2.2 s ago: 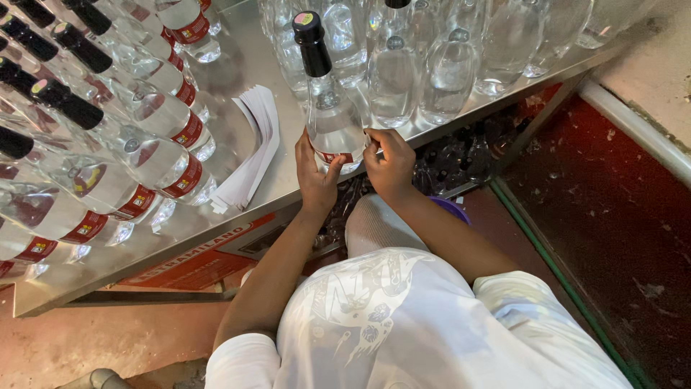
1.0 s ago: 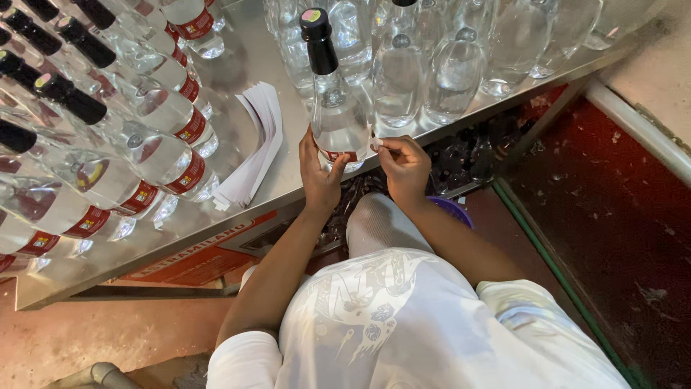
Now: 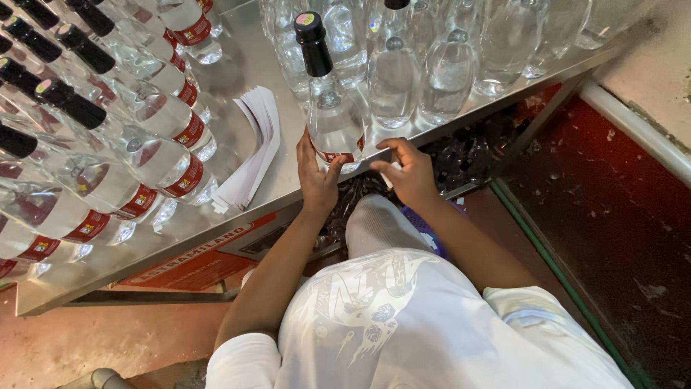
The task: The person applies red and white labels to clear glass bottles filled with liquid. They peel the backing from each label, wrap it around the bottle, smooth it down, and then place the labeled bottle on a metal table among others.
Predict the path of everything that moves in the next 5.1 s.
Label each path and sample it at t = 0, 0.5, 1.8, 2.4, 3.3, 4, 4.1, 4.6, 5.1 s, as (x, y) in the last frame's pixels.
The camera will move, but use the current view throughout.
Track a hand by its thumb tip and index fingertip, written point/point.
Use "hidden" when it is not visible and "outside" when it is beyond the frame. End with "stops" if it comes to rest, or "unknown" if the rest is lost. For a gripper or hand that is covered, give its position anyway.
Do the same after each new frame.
clear glass bottle with black cap: (333, 116) (333, 117) (332, 119) (334, 121) (334, 121) (321, 121) (319, 121) (312, 124) (310, 125)
left hand: (346, 156)/(308, 126) (346, 157)/(307, 126) (348, 154)/(301, 133) (320, 171)/(320, 162) (322, 176)/(320, 166) (323, 165)/(321, 163) (321, 165)/(316, 162) (331, 163)/(317, 159) (316, 170)/(318, 162)
right hand: (372, 161)/(380, 148) (363, 153)/(369, 150) (356, 148)/(359, 148) (350, 152)/(360, 155) (405, 178)/(413, 177) (307, 83)/(297, 51) (303, 80)/(296, 47) (296, 79)/(297, 47) (294, 77)/(297, 51)

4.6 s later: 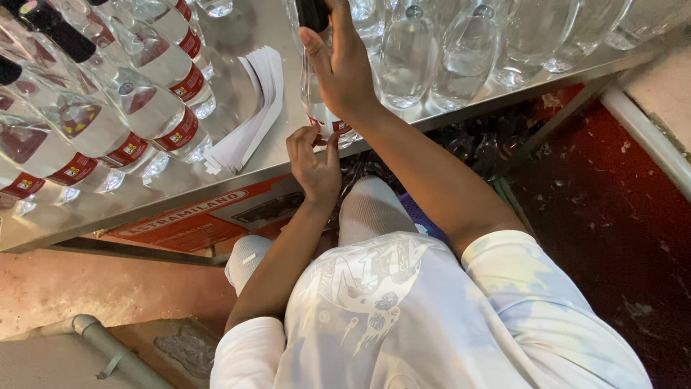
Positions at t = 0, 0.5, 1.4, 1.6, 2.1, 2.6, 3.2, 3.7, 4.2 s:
clear glass bottle with black cap: (318, 86) (316, 88) (315, 89) (314, 91) (314, 90) (317, 90) outside outside outside
red and white label: (333, 128) (332, 128) (330, 127) (328, 129) (328, 128) (329, 131) (271, 46) (226, 15) (210, 6)
stack of white-backed labels: (262, 112) (262, 112) (262, 112) (262, 112) (262, 112) (262, 112) (252, 90) (266, 91) (267, 97)
left hand: (334, 133)/(319, 127) (317, 137)/(320, 130) (323, 135)/(325, 131) (324, 136)/(327, 135) (332, 132)/(325, 127) (340, 151)/(335, 134) (293, 125)/(269, 104) (278, 132)/(287, 111) (270, 134)/(273, 123)
right hand: (305, 30)/outside (303, 27)/outside (302, 29)/outside (301, 29)/outside (302, 30)/(311, 4) (308, 33)/(317, 8) outside outside outside

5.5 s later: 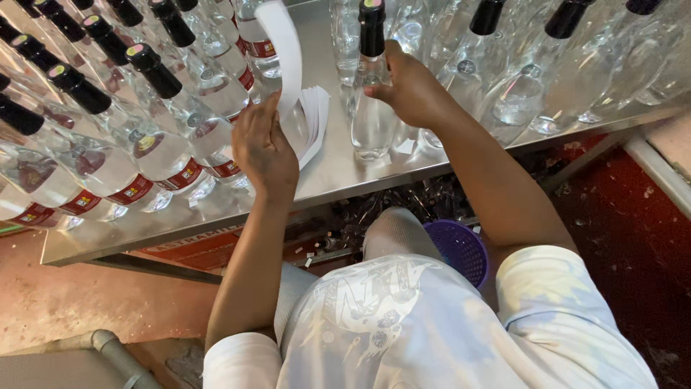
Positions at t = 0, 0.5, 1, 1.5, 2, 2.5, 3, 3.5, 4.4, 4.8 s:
clear glass bottle with black cap: (373, 103) (381, 109) stops
red and white label: (287, 54) (312, 143) (348, 128) (371, 119) (365, 150) (365, 151) (364, 153) (368, 154) stops
left hand: (267, 116)/(277, 94) (314, 149)/(321, 150) (295, 30)/(294, 22) (325, 137)/(322, 134) (350, 155)/(358, 151) (369, 152)/(339, 129) (370, 156)/(339, 130) (373, 155)/(341, 131) stops
right hand: (362, 85)/(372, 46) (383, 117)/(388, 113) outside/(428, 11) (413, 131)/(411, 122) (401, 143)/(402, 139) (409, 140)/(406, 137) (411, 135)/(406, 135) (409, 130)/(402, 130) (395, 148)/(403, 129) (395, 144)/(400, 133)

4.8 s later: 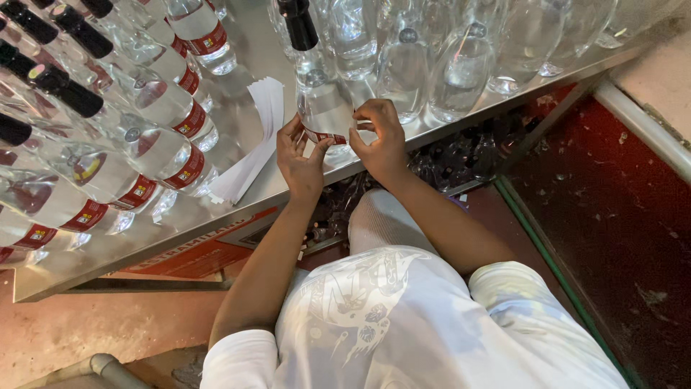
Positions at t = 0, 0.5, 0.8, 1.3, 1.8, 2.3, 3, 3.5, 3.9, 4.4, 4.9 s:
clear glass bottle with black cap: (323, 98) (322, 98) (323, 100) (324, 98) (324, 100) (324, 100) (323, 102) (323, 101) (323, 103) (311, 118) (311, 116)
left hand: (336, 138)/(299, 117) (336, 137)/(298, 116) (336, 138)/(299, 118) (335, 138)/(299, 117) (334, 139)/(297, 119) (337, 140)/(300, 121) (339, 142)/(303, 123) (339, 142)/(303, 122) (335, 143)/(301, 120) (341, 149)/(293, 126) (300, 154)/(300, 144)
right hand: (353, 127)/(355, 114) (362, 121)/(364, 117) (377, 147)/(372, 144) (360, 144)/(371, 129) (372, 121)/(376, 133) (352, 132)/(361, 139) (347, 142)/(354, 143) (347, 142)/(362, 158) (345, 82)/(356, 81) (271, 46)/(275, 23) (272, 40)/(274, 5)

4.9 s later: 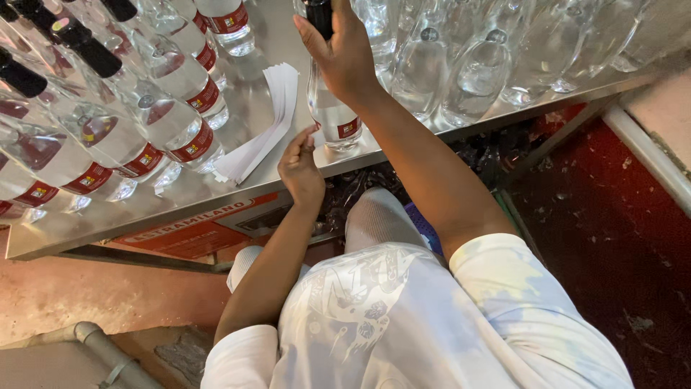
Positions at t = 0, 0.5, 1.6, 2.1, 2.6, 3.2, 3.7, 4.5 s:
clear glass bottle with black cap: (329, 95) (329, 94) (328, 95) (328, 97) (327, 96) (326, 96) (329, 98) (230, 32)
red and white label: (341, 129) (340, 130) (340, 131) (340, 131) (338, 130) (341, 131) (340, 131) (245, 60)
stack of white-backed labels: (275, 126) (275, 126) (275, 126) (275, 126) (275, 126) (275, 126) (275, 126) (294, 123)
left hand: (310, 139)/(310, 129) (328, 135)/(323, 131) (333, 138)/(331, 137) (333, 140)/(333, 140) (334, 137)/(335, 135) (334, 127)/(327, 130) (337, 148)/(317, 136) (290, 146)/(290, 145)
right hand: (298, 17)/outside (298, 17)/(312, 20) (300, 19)/(307, 9) (300, 19)/(308, 11) (300, 21)/(310, 27) (299, 21)/(308, 22) (297, 34)/(306, 2) outside

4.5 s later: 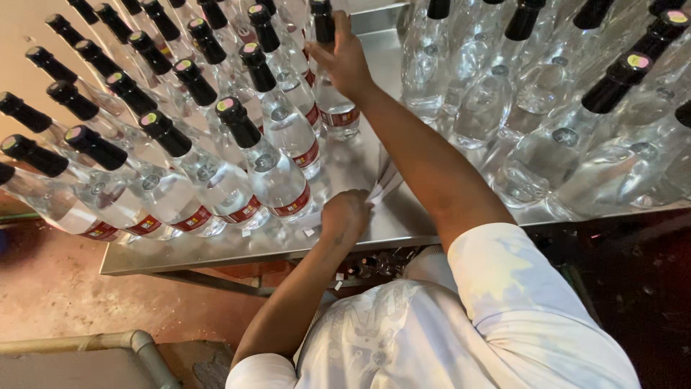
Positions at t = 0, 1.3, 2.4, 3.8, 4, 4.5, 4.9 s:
clear glass bottle with black cap: (428, 65) (428, 65) (387, 144) (408, 191) stops
red and white label: hidden hidden (472, 135) (369, 106) (391, 170) (398, 193) (400, 205)
stack of white-backed labels: (381, 186) (402, 160) (497, 221) stops
left hand: (371, 205)/(369, 202) (436, 163)/(439, 156) (388, 71)/(372, 80) (324, 122)/(342, 118) (345, 172)/(349, 163) (364, 213)/(355, 218) (372, 217)/(372, 209)
right hand: (306, 44)/(319, 19) (452, 151)/(455, 156) (493, 188)/(489, 194) (463, 117)/(465, 125) (439, 168)/(435, 162) (440, 208)/(446, 206) (436, 216)/(436, 210)

